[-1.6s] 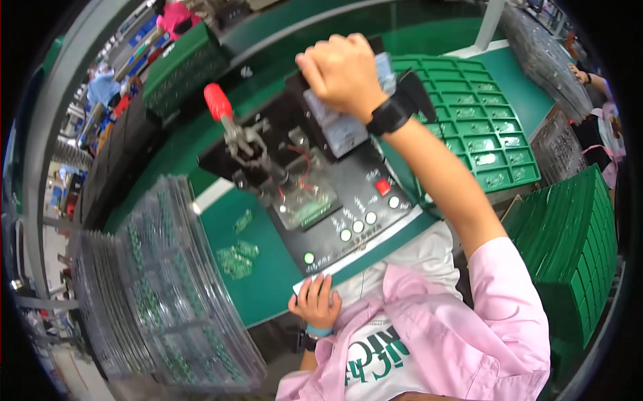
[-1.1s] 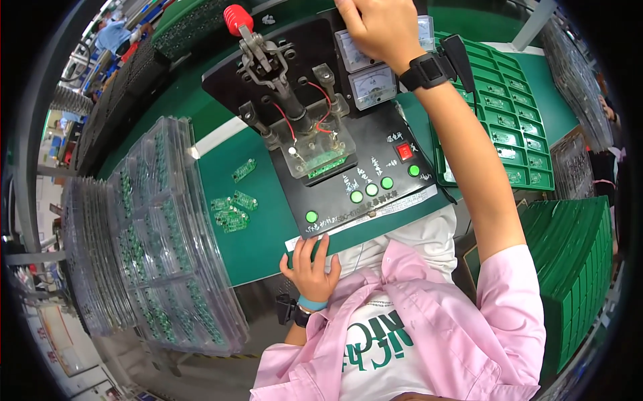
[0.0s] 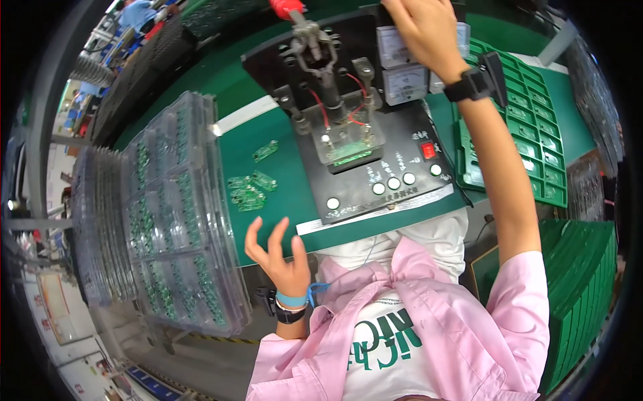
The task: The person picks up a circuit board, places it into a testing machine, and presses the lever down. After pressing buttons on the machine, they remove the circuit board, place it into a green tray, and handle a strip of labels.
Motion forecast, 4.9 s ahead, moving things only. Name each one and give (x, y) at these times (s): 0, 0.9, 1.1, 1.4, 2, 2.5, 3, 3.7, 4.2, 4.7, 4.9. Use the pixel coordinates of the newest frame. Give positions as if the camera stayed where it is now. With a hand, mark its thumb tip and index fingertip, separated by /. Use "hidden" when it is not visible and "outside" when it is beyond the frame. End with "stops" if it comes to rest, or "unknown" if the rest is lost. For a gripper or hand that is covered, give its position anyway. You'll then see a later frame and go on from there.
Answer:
red-handled clamp lever: (286, 6) (336, 106) (342, 134) (342, 134) (342, 134) (342, 134) (288, 1) (274, 11) stops
small green circuit board: (351, 153) (351, 153) (351, 153) (351, 153) (351, 153) (351, 153) (351, 153) (333, 158) (512, 70) (504, 72) hidden
small green circuit board: (265, 150) (265, 150) (265, 150) (265, 150) (265, 150) (265, 150) (265, 150) (264, 149) (307, 180) (344, 147) (346, 150)
left hand: (299, 238)/(286, 223) (303, 211)/(298, 198) (301, 209)/(296, 196) (314, 200)/(305, 183) (328, 200)/(319, 153) (329, 206)/(326, 153) (300, 188)/(280, 160) (262, 156)/(262, 145) (296, 191)/(302, 177) (345, 174)/(350, 153) (355, 180)/(352, 152)
right hand: outside/(390, 7) (384, 218)/(328, 149) (411, 204)/(406, 165) (401, 218)/(397, 199) (393, 221)/(386, 200) (392, 204)/(394, 198) (299, 63)/(273, 1) (348, 178)/(351, 172) (499, 79)/(499, 78) (493, 79)/(497, 72) (484, 67)/(491, 52)

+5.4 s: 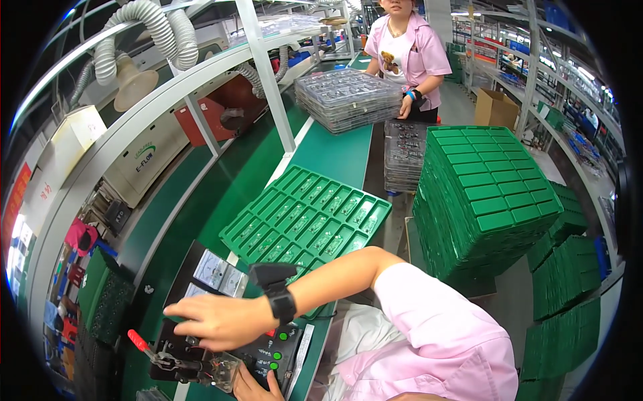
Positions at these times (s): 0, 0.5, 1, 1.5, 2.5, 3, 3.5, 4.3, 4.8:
red-handled clamp lever: (138, 340) (139, 341) (217, 374) (217, 374) (121, 325) (139, 340) stops
small green circuit board: (237, 369) (238, 369) (243, 365) (243, 365) (243, 365) (246, 367) (244, 377) (269, 201) (265, 205)
small green circuit board: hidden hidden hidden hidden hidden outside outside (242, 371) (241, 368)
left hand: (271, 372)/(244, 364) (272, 373)/(253, 363) outside/(247, 396) outside/(244, 396) outside/(227, 396) outside outside (250, 386)/(245, 376) (253, 381)/(245, 369)
right hand: (206, 342)/(180, 328) (147, 362)/(130, 343) (290, 351)/(266, 349) (310, 365)/(286, 368) (166, 375)/(135, 369) (262, 363)/(255, 361) (259, 373)/(254, 369) (269, 215)/(269, 203) (261, 218)/(263, 205)

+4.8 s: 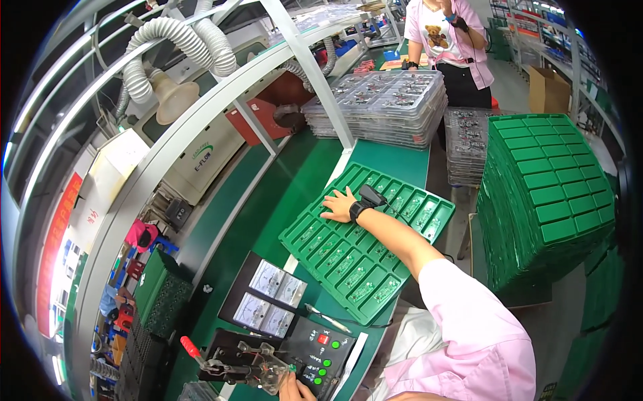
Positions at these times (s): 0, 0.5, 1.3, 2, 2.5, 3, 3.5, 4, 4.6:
red-handled clamp lever: (189, 347) (189, 347) (189, 347) (189, 347) (189, 347) (257, 372) (272, 366) (272, 366) (203, 329)
left hand: (300, 382)/(293, 370) (321, 378)/(295, 366) (323, 373)/(296, 363) (322, 372)/(296, 362) (214, 381)/(189, 371) (290, 390)/(263, 379) outside/(288, 400) (304, 398)/(272, 378) outside/(267, 392)
right hand: (322, 217)/(324, 204) (325, 230)/(317, 207) unknown

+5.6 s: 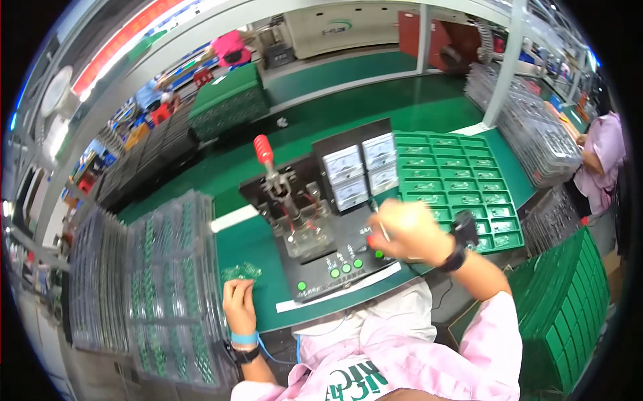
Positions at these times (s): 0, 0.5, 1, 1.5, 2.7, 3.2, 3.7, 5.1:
small green circuit board: (375, 223) (459, 149) hidden hidden hidden hidden hidden hidden
small green circuit board: (244, 280) (315, 248) stops
left hand: (251, 288)/(253, 281) (318, 269)/(325, 250) (345, 273)/(328, 244) (314, 298)/(312, 284) (299, 290)/(298, 274) (298, 290)/(297, 274) (296, 288)/(296, 274) (250, 285)/(243, 276)
right hand: (382, 223)/(379, 219) (459, 152)/(458, 147) (286, 172)/(280, 141) (340, 268)/(316, 259) (369, 315)/(359, 298) (395, 298)/(388, 282) (361, 293)/(353, 280) (335, 262)/(322, 253)

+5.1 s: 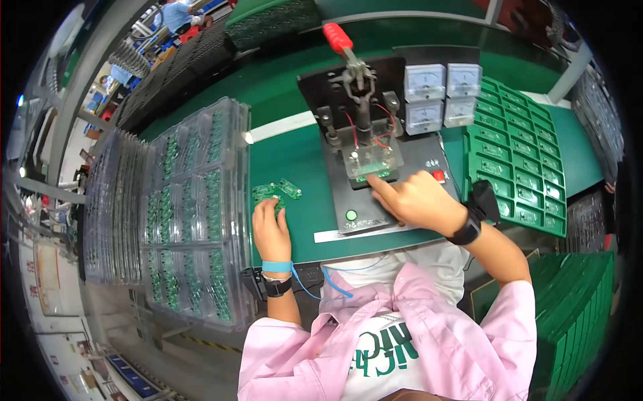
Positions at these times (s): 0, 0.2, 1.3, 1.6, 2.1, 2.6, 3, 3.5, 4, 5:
red-handled clamp lever: (338, 38) (338, 38) (338, 38) (338, 38) (338, 38) (338, 38) (338, 38) (338, 38) (369, 169) (367, 152)
small green circuit board: (371, 174) (371, 174) (447, 166) (529, 148) (497, 88) hidden hidden hidden hidden hidden
small green circuit board: (275, 205) (273, 211) (364, 172) (364, 168) (359, 175) (356, 166) (355, 164) (375, 172) stops
left hand: (280, 210)/(273, 199) (275, 213)/(269, 202) (349, 189)/(360, 172) (375, 193)/(378, 172) (384, 209)/(373, 173) (389, 214)/(369, 167) (391, 214)/(370, 167) (383, 190)/(373, 150) (376, 178)/(380, 135) (351, 214)/(335, 172)
right hand: (388, 194)/(374, 181) (376, 189)/(365, 175) (447, 168)/(449, 164) (531, 158)/(531, 151) (496, 97)/(493, 83) (481, 106)/(486, 92) (468, 193)/(473, 172) (404, 224)/(397, 206) (406, 226)/(400, 207) (399, 236)/(393, 213)

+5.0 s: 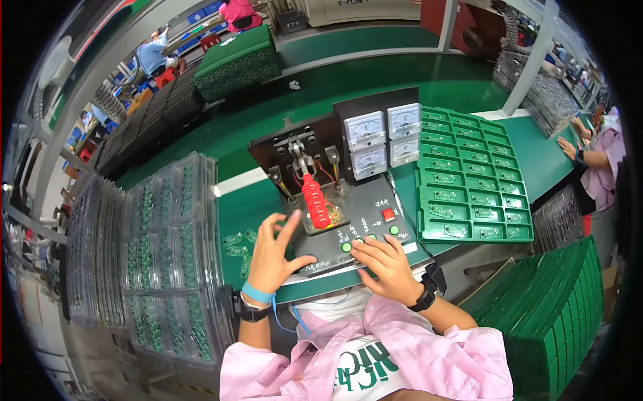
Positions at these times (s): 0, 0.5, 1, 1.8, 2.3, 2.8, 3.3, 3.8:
red-handled clamp lever: (315, 203) (315, 203) (284, 92) (285, 103) stops
small green circuit board: (330, 217) (330, 217) (330, 217) (322, 223) (492, 161) (491, 143) hidden hidden
small green circuit board: (246, 265) (246, 265) (246, 265) (248, 257) (234, 258) (269, 240) (318, 215) (329, 212)
left hand: (315, 256)/(297, 220) (318, 262)/(311, 222) (305, 250)/(288, 217) (250, 264)/(247, 256) (233, 260)/(232, 254) (274, 252)/(269, 237) (315, 232)/(323, 218) (331, 242)/(331, 215)
right hand: (362, 272)/(354, 252) (365, 266)/(359, 253) (293, 122)/(276, 63) (339, 230)/(329, 217) (491, 164)/(493, 158) (483, 146)/(491, 142) (454, 147)/(461, 122) (395, 186)/(393, 149)

